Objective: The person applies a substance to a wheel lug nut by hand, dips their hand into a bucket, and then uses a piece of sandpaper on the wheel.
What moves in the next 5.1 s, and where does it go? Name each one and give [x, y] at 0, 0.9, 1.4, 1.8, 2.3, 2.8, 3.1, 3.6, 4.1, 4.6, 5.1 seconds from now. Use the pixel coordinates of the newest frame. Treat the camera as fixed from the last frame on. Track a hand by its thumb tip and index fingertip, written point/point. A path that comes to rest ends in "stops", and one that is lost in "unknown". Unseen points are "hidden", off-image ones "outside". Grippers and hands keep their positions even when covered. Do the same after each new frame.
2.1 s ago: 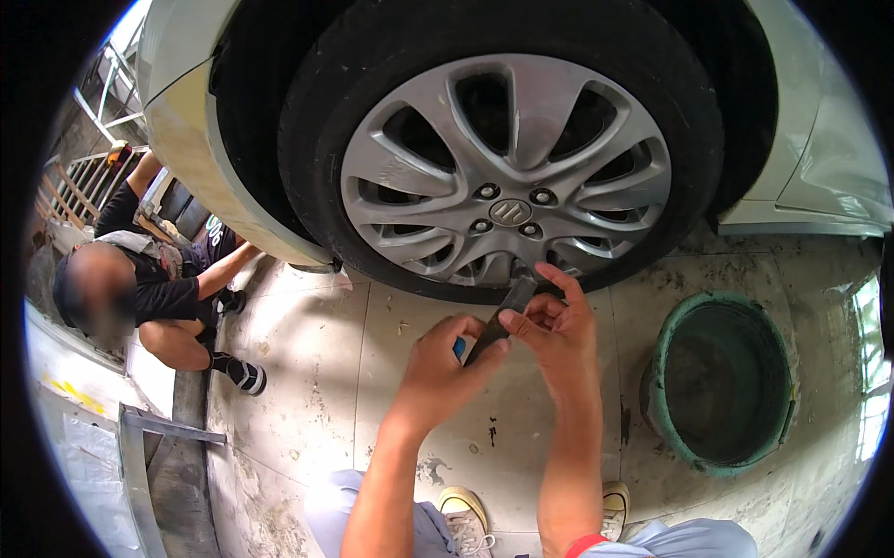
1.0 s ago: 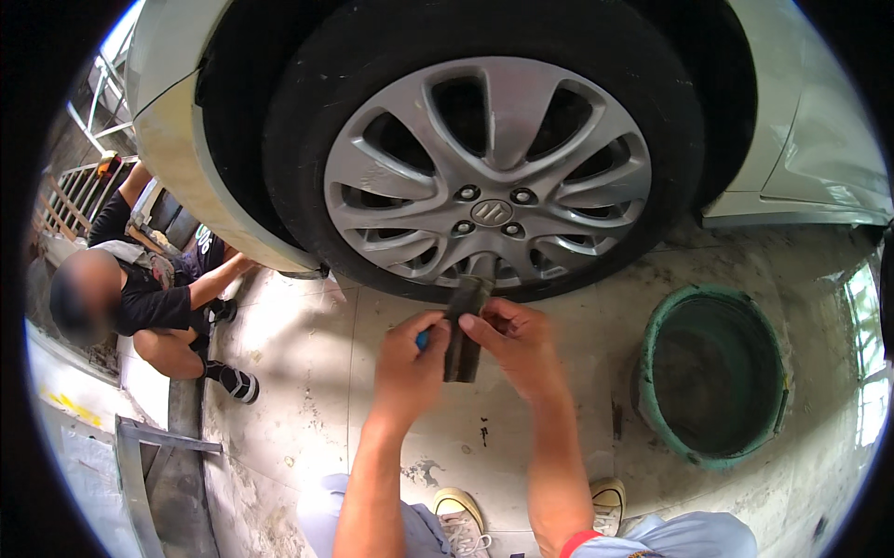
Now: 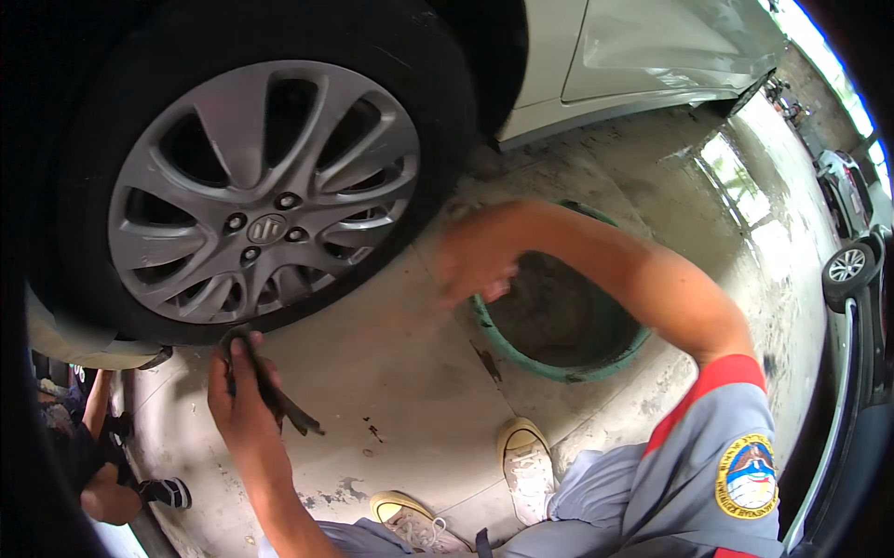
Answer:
dark sandpaper sheet: [272, 388] [351, 390] [337, 420] [336, 429] [328, 436] [329, 432] [325, 428] [310, 398] [346, 439] [328, 390] [309, 347]
blue sanding block: [254, 400] [343, 418] [332, 450] [327, 455] [321, 463] [321, 460] [319, 456] [314, 459] [287, 439] [298, 417] [276, 431]
left hand: [228, 341]/[244, 335] [311, 325]/[328, 321] [297, 361]/[305, 351] [294, 376]/[293, 353] [282, 372]/[292, 361] [289, 371]/[300, 362] [279, 369]/[294, 361] [272, 367]/[286, 378] [318, 402]/[311, 416] [308, 392]/[311, 398] [267, 419]/[252, 401]
right hand: [449, 314]/[470, 302] [554, 315]/[541, 283] [512, 339]/[512, 321] [531, 342]/[525, 312] [549, 316]/[542, 317] [497, 285]/[495, 279] [501, 342]/[494, 326] [531, 314]/[522, 283] [504, 291]/[516, 267] [416, 293]/[420, 274] [313, 351]/[313, 333]

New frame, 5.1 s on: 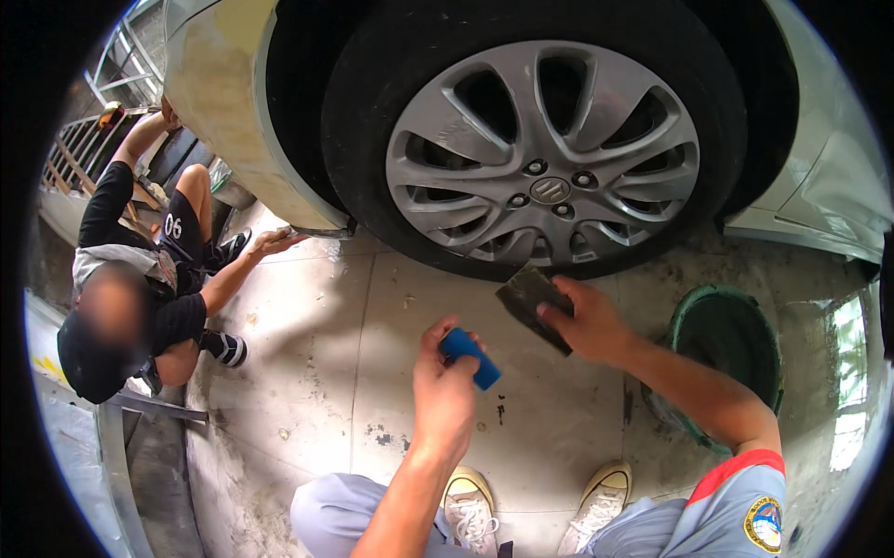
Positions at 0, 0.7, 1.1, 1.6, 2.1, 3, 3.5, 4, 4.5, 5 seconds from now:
dark sandpaper sheet: [535, 306] [520, 341] [527, 341] [521, 347] [532, 344] [534, 351] [534, 344] [519, 348] [526, 355] [533, 363]
blue sanding block: [471, 359] [504, 342] [511, 332] [520, 326] [525, 317] [534, 341] [528, 338] [532, 334] [511, 350] [528, 323]
left hand: [477, 342]/[458, 320] [510, 347]/[476, 327] [514, 327]/[489, 319] [497, 326]/[492, 322] [512, 329]/[509, 319] [515, 328]/[526, 316] [527, 340]/[523, 321] [509, 337]/[510, 325] [502, 341]/[499, 334] [504, 320]/[502, 313]
right hand: [540, 311]/[542, 296] [526, 340]/[513, 330] [522, 359]/[513, 337] [525, 344]/[527, 316] [539, 328]/[535, 321] [540, 333]/[530, 322] [547, 320]/[529, 327] [536, 357]/[548, 314] [527, 348]/[517, 338] [540, 326]/[538, 319]

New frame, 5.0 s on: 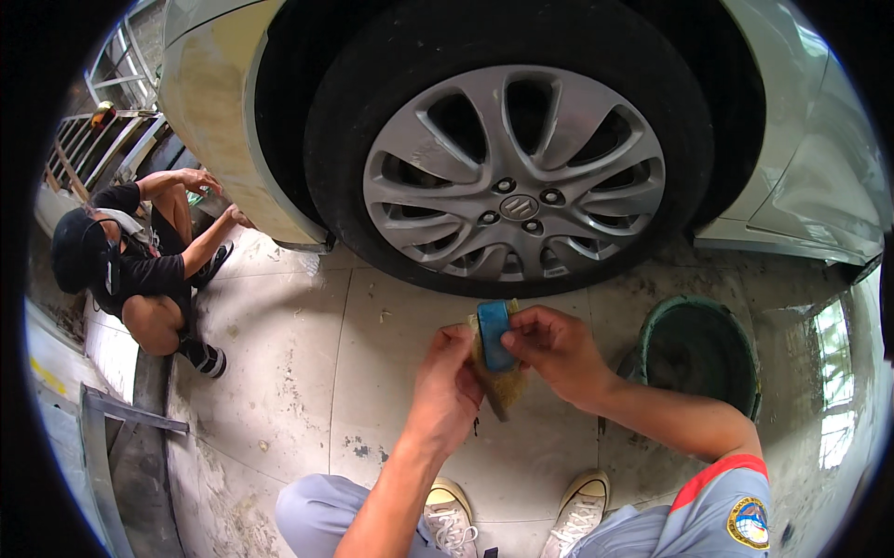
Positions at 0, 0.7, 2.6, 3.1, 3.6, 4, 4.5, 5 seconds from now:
dark sandpaper sheet: [500, 374] [487, 361] [507, 325] [516, 330] [540, 368] [522, 365] [508, 365] [507, 365]
blue sanding block: [496, 336] [477, 324] hidden hidden hidden hidden hidden hidden
left hand: [471, 333]/[470, 327] [484, 346]/[474, 328] [488, 351]/[467, 324] [484, 344]/[491, 335] [496, 360]/[506, 347] [512, 373]/[497, 328] [510, 374]/[490, 354] [514, 371]/[503, 361]
right hand: [506, 339]/[506, 332] [500, 350]/[498, 339] [541, 315]/[541, 305] [536, 329]/[529, 310] [566, 377]/[543, 368] [531, 380]/[530, 341] [518, 381]/[519, 342] [525, 385]/[520, 361]

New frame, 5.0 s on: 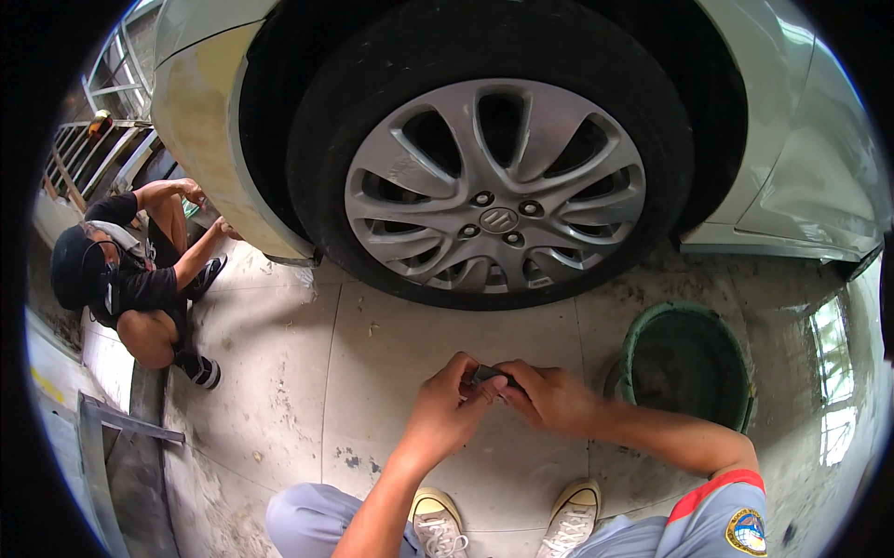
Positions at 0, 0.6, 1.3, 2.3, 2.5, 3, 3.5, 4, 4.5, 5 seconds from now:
dark sandpaper sheet: [489, 375] [457, 322] [411, 302] [442, 295] [437, 296] [446, 288] [436, 289] [428, 293] [440, 296] [444, 293]
blue sanding block: hidden [436, 315] [404, 296] hidden hidden hidden hidden hidden hidden hidden
left hand: [496, 381]/[485, 371] [455, 321]/[449, 326] [407, 293]/[399, 296] [371, 381]/[349, 356] [375, 383]/[354, 356] [385, 387]/[369, 354] [385, 393]/[370, 358] [394, 395]/[385, 361] [402, 403]/[390, 369] [393, 400]/[374, 366]
right hand: [508, 395]/[502, 371] [464, 345]/[466, 302] [447, 329]/[429, 311] [436, 289]/[446, 288] [432, 297]/[446, 285] [431, 301]/[447, 280] [424, 291]/[433, 283] [423, 305]/[439, 286] [429, 305]/[444, 285] [437, 289]/[436, 295]

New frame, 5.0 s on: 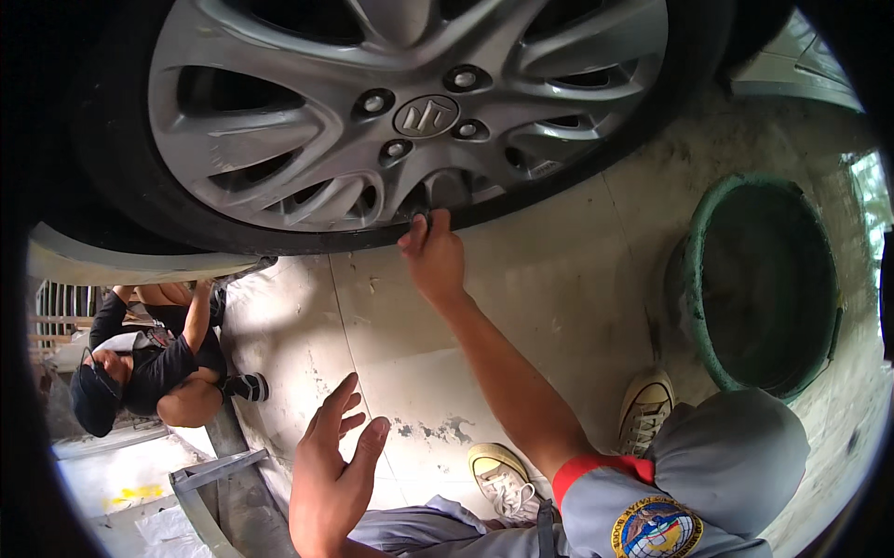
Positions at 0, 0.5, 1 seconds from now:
dark sandpaper sheet: [423, 223] [408, 234] [405, 239]

